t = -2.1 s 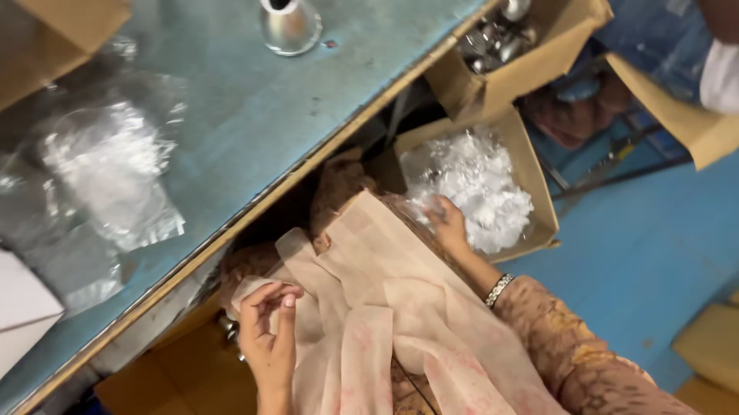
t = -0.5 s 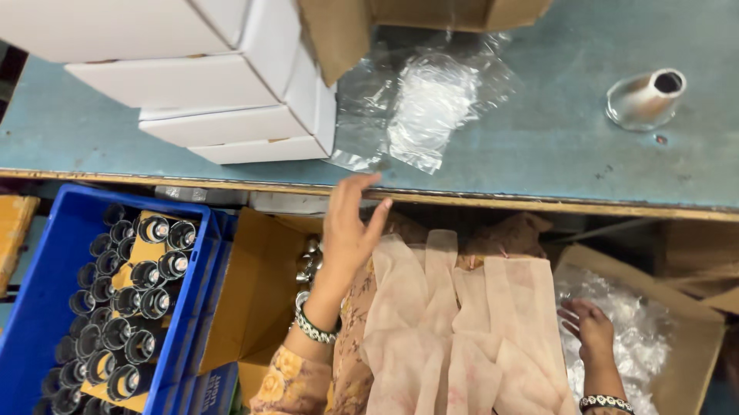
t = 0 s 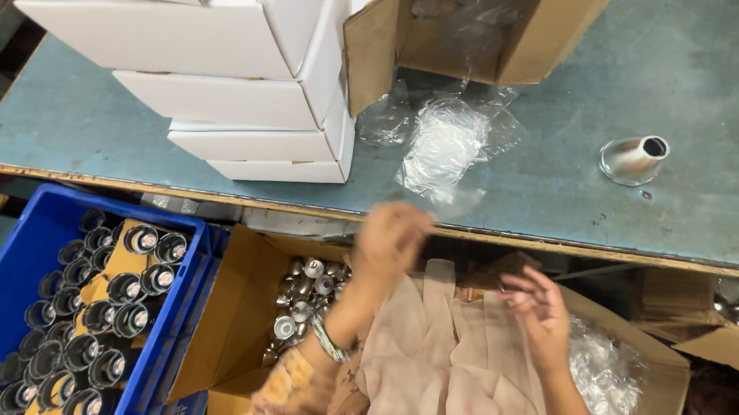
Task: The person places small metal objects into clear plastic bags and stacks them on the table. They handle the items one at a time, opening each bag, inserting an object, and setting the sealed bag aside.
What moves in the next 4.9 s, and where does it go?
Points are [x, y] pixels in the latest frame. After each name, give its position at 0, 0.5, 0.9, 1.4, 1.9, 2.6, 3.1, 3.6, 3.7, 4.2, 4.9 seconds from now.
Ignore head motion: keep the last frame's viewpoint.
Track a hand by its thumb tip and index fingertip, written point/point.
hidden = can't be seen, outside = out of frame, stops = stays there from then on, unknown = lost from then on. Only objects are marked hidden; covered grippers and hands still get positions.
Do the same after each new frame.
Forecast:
clear plastic bag: [450, 205] [584, 347] hidden hidden hidden hidden hidden hidden hidden hidden hidden
pile of bagged clear discs: [445, 144] [445, 144] [453, 148] [487, 150] stops
clear plastic bag: hidden hidden hidden hidden hidden hidden [502, 177] [532, 176] [536, 175] [530, 169] [499, 145]
left hand: [421, 231]/[428, 224] [460, 204]/[459, 185] [470, 147]/[446, 107] [442, 213]/[439, 234] [363, 259]/[351, 258] [362, 289]/[357, 271] [456, 240]/[457, 226] [506, 208]/[486, 156] [502, 205]/[484, 158] [487, 184]/[474, 153] [475, 170]/[479, 150]
right hand: [520, 298]/[530, 270] [586, 343]/[623, 344] [555, 325]/[572, 315] [523, 263]/[519, 254] [481, 276]/[477, 268] [516, 199]/[523, 189] [522, 163]/[529, 163] [559, 167]/[559, 168] [562, 167]/[562, 168] [562, 148]/[559, 149] [528, 93]/[529, 95]

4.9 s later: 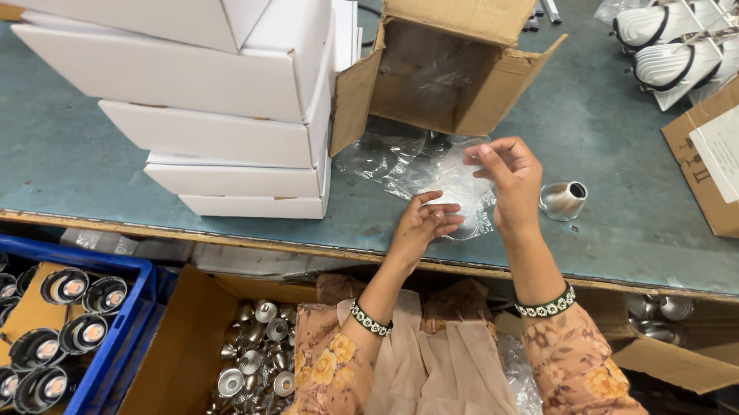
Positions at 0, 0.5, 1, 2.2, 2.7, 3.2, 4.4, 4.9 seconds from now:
shiny metal cone: [563, 201] [563, 201] [563, 201] [563, 201] [554, 202] [565, 148] stops
clear plastic bag: [466, 190] [455, 193] [468, 193] [540, 247] [546, 246] stops
clear plastic bag: hidden hidden hidden hidden hidden [433, 228] [454, 267] [468, 265]
left hand: [438, 211]/[440, 193] [437, 206]/[444, 204] [434, 210]/[438, 207] [474, 241]/[472, 229] [482, 229]/[479, 222] [402, 227]/[398, 216] [448, 274]/[439, 249] [441, 278]/[442, 274]
right hand: [485, 147]/[485, 148] [470, 155]/[480, 160] [501, 143]/[507, 158] [542, 222]/[552, 227] [543, 225]/[553, 223] [553, 223]/[567, 216] [479, 239]/[480, 257] [511, 253]/[512, 266]

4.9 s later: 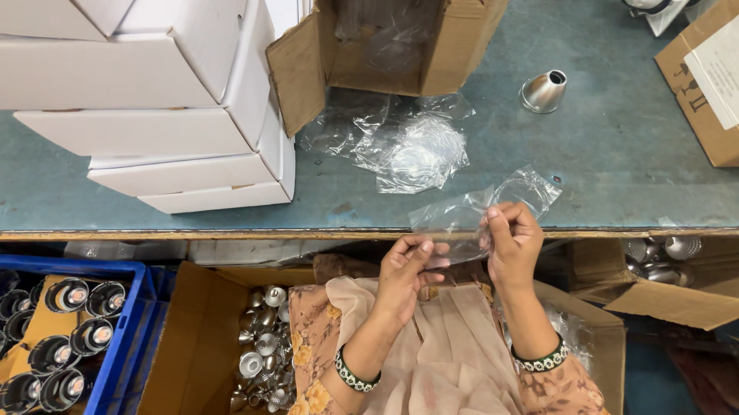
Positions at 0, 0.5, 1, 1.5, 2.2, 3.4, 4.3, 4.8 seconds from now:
clear plastic bag: [453, 228] [464, 242] [490, 255] [546, 362] hidden hidden hidden hidden
clear plastic bag: hidden hidden hidden hidden [407, 167] [452, 284] [473, 274] [444, 339]
clear round disc: hidden hidden [477, 256] [519, 203] [521, 200] [521, 200] [521, 200] hidden
clear round disc: hidden hidden hidden hidden hidden hidden [452, 271] [518, 202]
left hand: [427, 244]/[429, 240] [426, 244]/[434, 242] [445, 249]/[447, 245] [499, 190]/[490, 186] [400, 183]/[388, 144] [414, 283]/[418, 273] [423, 272]/[424, 269] [499, 194]/[492, 194]
right hand: [494, 210]/[496, 224] [506, 216]/[511, 236] [537, 254]/[532, 266] [560, 362]/[549, 366] [467, 259]/[468, 262] [481, 281]/[473, 279] [508, 278]/[503, 282] [458, 313]/[456, 317]

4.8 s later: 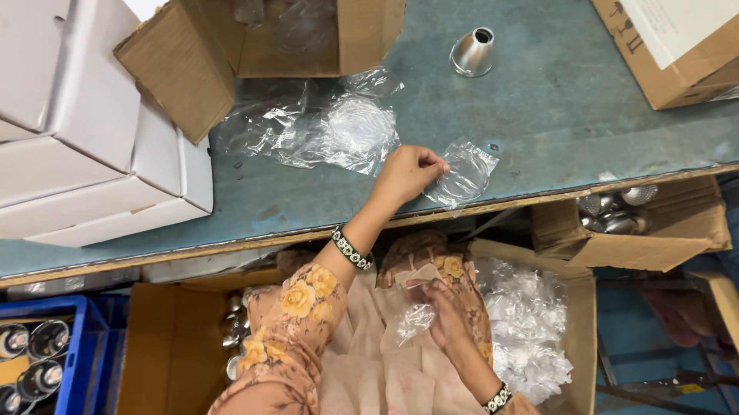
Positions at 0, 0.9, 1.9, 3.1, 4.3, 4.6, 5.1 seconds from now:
clear plastic bag: [416, 317] [424, 308] [431, 310] [437, 322] [400, 318] [403, 315] [413, 312]
clear plastic bag: hidden [340, 105] [396, 257] [393, 274] hidden hidden hidden
clear round disc: hidden hidden hidden [382, 275] [460, 172] [457, 170] [451, 166]
left hand: [446, 166]/[441, 166] [359, 132]/[339, 77] [357, 258]/[356, 237] [369, 273]/[373, 269] [478, 210]/[492, 163] [464, 202]/[488, 166] [465, 185]/[477, 136]
right hand: [427, 290]/[426, 293] [422, 271]/[416, 263] [421, 256]/[416, 255] [424, 283]/[426, 276] [405, 278]/[406, 279] [406, 277]/[406, 277] [406, 271]/[410, 273]

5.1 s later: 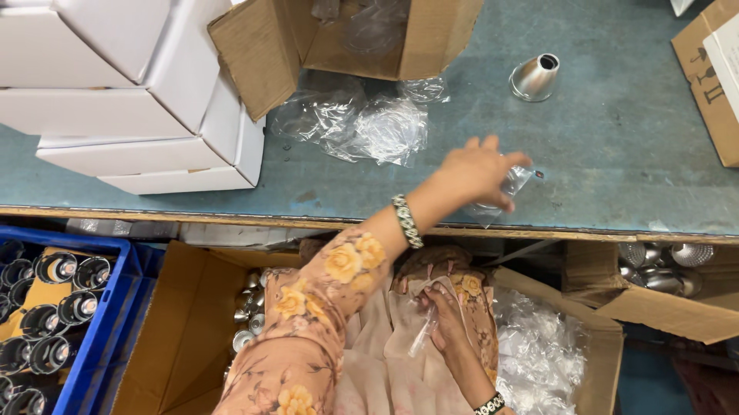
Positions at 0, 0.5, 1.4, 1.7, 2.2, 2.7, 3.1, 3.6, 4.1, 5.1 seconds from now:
clear plastic bag: [424, 326] [431, 326] [431, 328] [426, 326] [435, 324] [453, 326] [465, 328] [418, 337] [420, 337] [434, 342]
clear plastic bag: [424, 90] [424, 90] [435, 84] [441, 101] [424, 188] [443, 258] [478, 259] hidden hidden hidden
clear plastic bag: hidden hidden hidden hidden hidden hidden hidden hidden [393, 122] [412, 283]
clear round disc: hidden hidden hidden hidden hidden [431, 256] [439, 256] [488, 186] stops
left hand: [502, 208]/[524, 162] [435, 115]/[428, 94] [431, 97]/[428, 94] [412, 89]/[411, 91] [399, 174]/[406, 177] [405, 248]/[413, 246] [415, 243]/[413, 242] [469, 172]/[458, 171] [398, 159]/[388, 108] [407, 276]/[394, 278]
right hand: [424, 283]/[428, 287] [419, 284]/[427, 287] [420, 282]/[428, 285] [415, 288]/[413, 277] [430, 284]/[421, 264] [460, 270]/[458, 269] [503, 269]/[489, 272] [422, 296]/[420, 287] [415, 288]/[407, 292] [429, 295]/[425, 273]

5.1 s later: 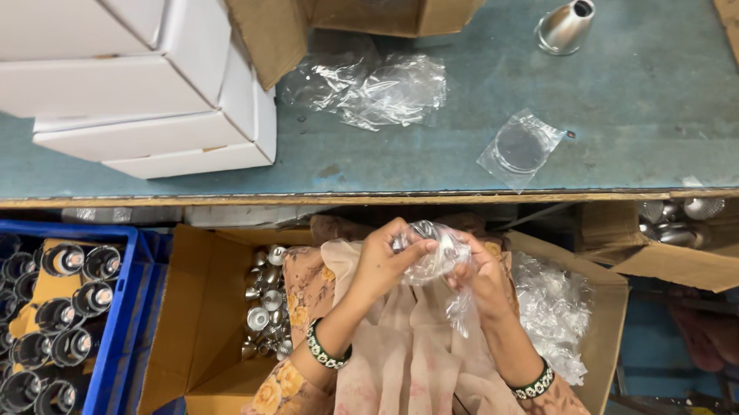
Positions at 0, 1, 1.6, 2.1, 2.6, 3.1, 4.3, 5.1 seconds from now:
clear plastic bag: [460, 309] [485, 294] [452, 299] [454, 296] [465, 282] [474, 293] [484, 297] [481, 303]
clear plastic bag: [434, 252] [495, 241] hidden hidden hidden hidden hidden hidden
clear plastic bag: hidden hidden hidden [376, 99] [430, 225] [446, 238] [449, 244] [447, 254]
clear round disc: [427, 252] [455, 231] [517, 148] stops
left hand: [430, 246]/[416, 249] [429, 237]/[432, 237] [484, 139]/[466, 133] [378, 124]/[371, 82] [424, 230]/[424, 222] [389, 230]/[388, 212] [412, 241]/[404, 236] [413, 248]/[420, 251]
right hand: [452, 264]/[445, 242] [524, 240]/[514, 230] [456, 265]/[449, 251] [463, 249]/[446, 251] [468, 243]/[454, 230] [470, 247]/[469, 244] [480, 253]/[479, 251] [472, 259]/[472, 257]

